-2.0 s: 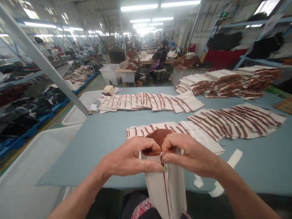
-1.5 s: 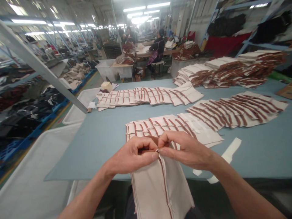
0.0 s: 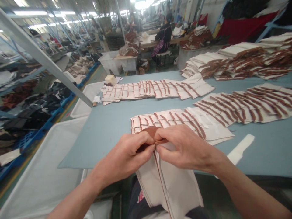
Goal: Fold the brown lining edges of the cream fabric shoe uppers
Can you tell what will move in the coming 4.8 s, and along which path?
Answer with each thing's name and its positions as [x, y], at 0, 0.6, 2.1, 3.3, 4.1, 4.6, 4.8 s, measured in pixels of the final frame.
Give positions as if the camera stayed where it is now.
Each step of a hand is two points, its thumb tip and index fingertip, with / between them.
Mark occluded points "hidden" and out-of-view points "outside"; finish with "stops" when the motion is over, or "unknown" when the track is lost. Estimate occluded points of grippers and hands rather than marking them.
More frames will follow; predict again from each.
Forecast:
cream shoe upper with brown lining: [164, 178] [172, 181] [170, 185] [176, 173] [176, 176] stops
left hand: [151, 147]/[151, 153] [150, 150]/[153, 152] [163, 153]/[146, 163] [162, 149]/[161, 157] [167, 153]/[161, 162] [175, 153]/[159, 158] [168, 153]/[162, 157]
right hand: [162, 145]/[166, 149] [161, 153]/[164, 155] [161, 154]/[167, 159] [174, 145]/[180, 148] [168, 157]/[180, 154] [172, 152]/[179, 153] [168, 149]/[177, 151]

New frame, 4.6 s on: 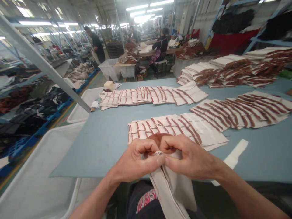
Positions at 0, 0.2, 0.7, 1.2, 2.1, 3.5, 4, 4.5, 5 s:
cream shoe upper with brown lining: [170, 182] [169, 181] [168, 178] [165, 176] [151, 152] [156, 152] [158, 148] [160, 144] [158, 149]
small white tape strip: [201, 168] [201, 168] [201, 168] [201, 168] [201, 168] [201, 168] [199, 158] [200, 156] [183, 135]
left hand: [167, 158]/[153, 163] [161, 158]/[156, 162] [156, 153]/[150, 161] [153, 148]/[145, 157] [152, 145]/[153, 155] unknown
right hand: [165, 157]/[172, 159] [162, 155]/[170, 157] [161, 152]/[170, 154] [162, 151]/[165, 151] [158, 148]/[159, 152] [158, 157]/[161, 156] [201, 158]/[203, 158] [198, 155]/[198, 156] [180, 127]/[176, 127]

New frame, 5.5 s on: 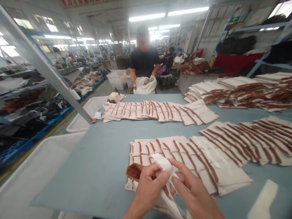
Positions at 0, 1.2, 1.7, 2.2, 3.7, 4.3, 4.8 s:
cream shoe upper with brown lining: [157, 193] hidden hidden [167, 186] hidden hidden [159, 190]
small white tape strip: [170, 173] hidden hidden [183, 163] hidden hidden [173, 157]

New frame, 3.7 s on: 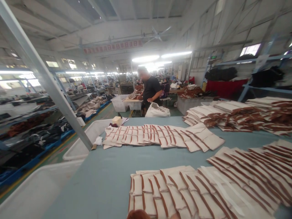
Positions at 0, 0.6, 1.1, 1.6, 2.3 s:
small white tape strip: hidden hidden [178, 200] outside outside

